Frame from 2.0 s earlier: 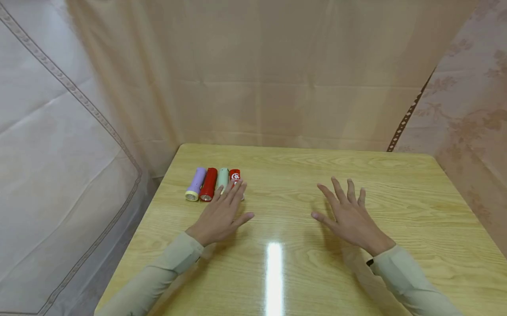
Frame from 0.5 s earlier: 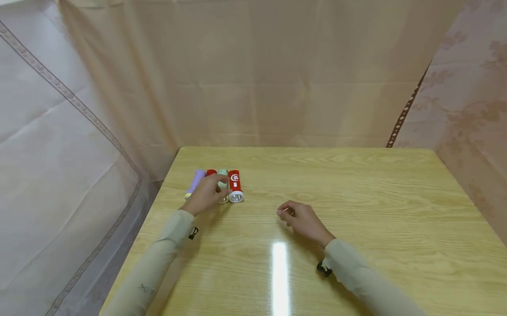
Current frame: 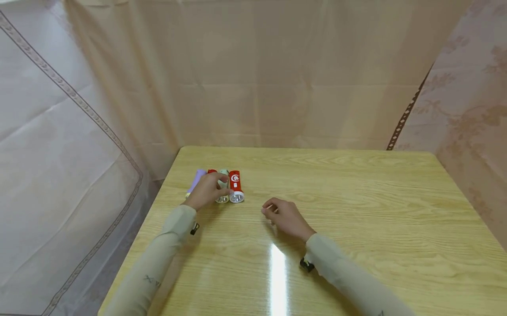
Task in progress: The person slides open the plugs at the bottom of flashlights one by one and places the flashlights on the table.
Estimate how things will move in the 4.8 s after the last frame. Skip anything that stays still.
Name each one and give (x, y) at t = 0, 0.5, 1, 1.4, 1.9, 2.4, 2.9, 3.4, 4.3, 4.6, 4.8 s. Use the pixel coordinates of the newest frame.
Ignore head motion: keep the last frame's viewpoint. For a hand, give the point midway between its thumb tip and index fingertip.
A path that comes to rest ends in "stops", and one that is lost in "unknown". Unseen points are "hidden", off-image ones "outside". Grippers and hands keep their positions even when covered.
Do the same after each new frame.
red flashlight with white emblem and white rim: (236, 186) (236, 186) (236, 186) (236, 186) (236, 186) (235, 185) (237, 185) (241, 182) (251, 186) (258, 187) (264, 188)
left hand: (233, 186) (235, 186) (235, 192) (235, 195) (236, 194) (235, 189) (237, 187) (240, 186) (251, 191) (259, 192) (264, 193)
right hand: (263, 210) (253, 200) (247, 198) (243, 198) (240, 197) (240, 196) (239, 197) (244, 195) (255, 199) (262, 201) (268, 202)

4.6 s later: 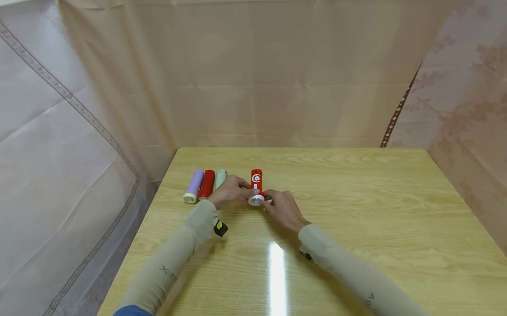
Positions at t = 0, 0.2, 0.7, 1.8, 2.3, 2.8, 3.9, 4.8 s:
red flashlight with white emblem and white rim: (256, 186) (261, 186) (274, 195) (285, 199) (284, 197) (287, 197) (282, 199) (284, 202)
left hand: (256, 191) (262, 192) (274, 201) (285, 207) (284, 203) (286, 204) (279, 194) (278, 187)
right hand: (260, 199) (265, 200) (278, 210) (288, 211) (290, 204) (289, 199) (285, 200) (284, 201)

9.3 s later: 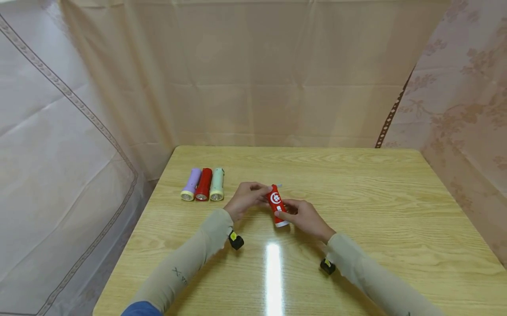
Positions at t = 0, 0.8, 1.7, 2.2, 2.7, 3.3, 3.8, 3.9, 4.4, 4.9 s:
red flashlight with white emblem and white rim: (277, 205) (281, 205) (296, 202) (302, 203) (308, 206) (311, 206) stops
left hand: (272, 189) (276, 189) (292, 186) (299, 187) (304, 192) (306, 192) (305, 193) (304, 194) (292, 194) (271, 188)
right hand: (277, 208) (280, 208) (296, 204) (302, 204) (308, 207) (311, 208) stops

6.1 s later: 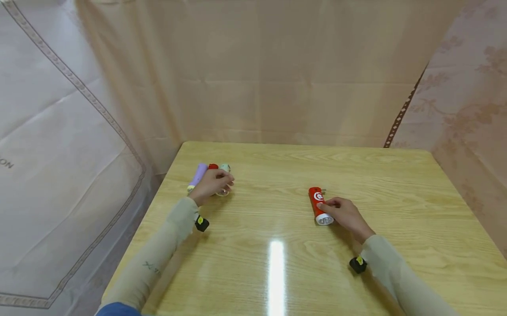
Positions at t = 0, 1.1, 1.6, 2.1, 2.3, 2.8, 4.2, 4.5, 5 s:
mint green flashlight: (224, 179) (224, 179) (224, 179) (227, 180) (228, 180) (229, 179) (237, 184) stops
left hand: (234, 177) (222, 178) (223, 182) (227, 185) (229, 185) (230, 184) (238, 190) stops

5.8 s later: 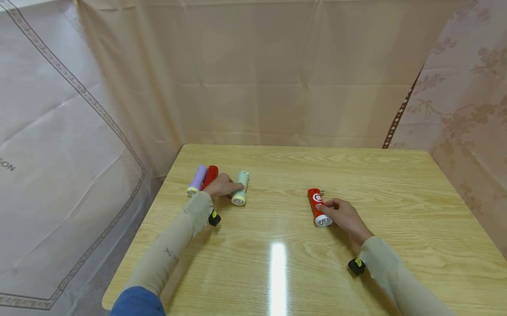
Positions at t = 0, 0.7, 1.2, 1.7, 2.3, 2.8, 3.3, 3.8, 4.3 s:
mint green flashlight: (241, 188) (249, 189) (255, 190) (260, 192) (266, 195) (270, 197) (275, 197) (278, 197) (280, 199)
left hand: (242, 189) (249, 191) (256, 192) (261, 195) (267, 197) (272, 199) (276, 200) (279, 201) (282, 202)
right hand: (320, 207) (320, 207) (320, 207) (320, 207) (321, 204) (324, 199) (316, 197) (306, 199) (290, 209)

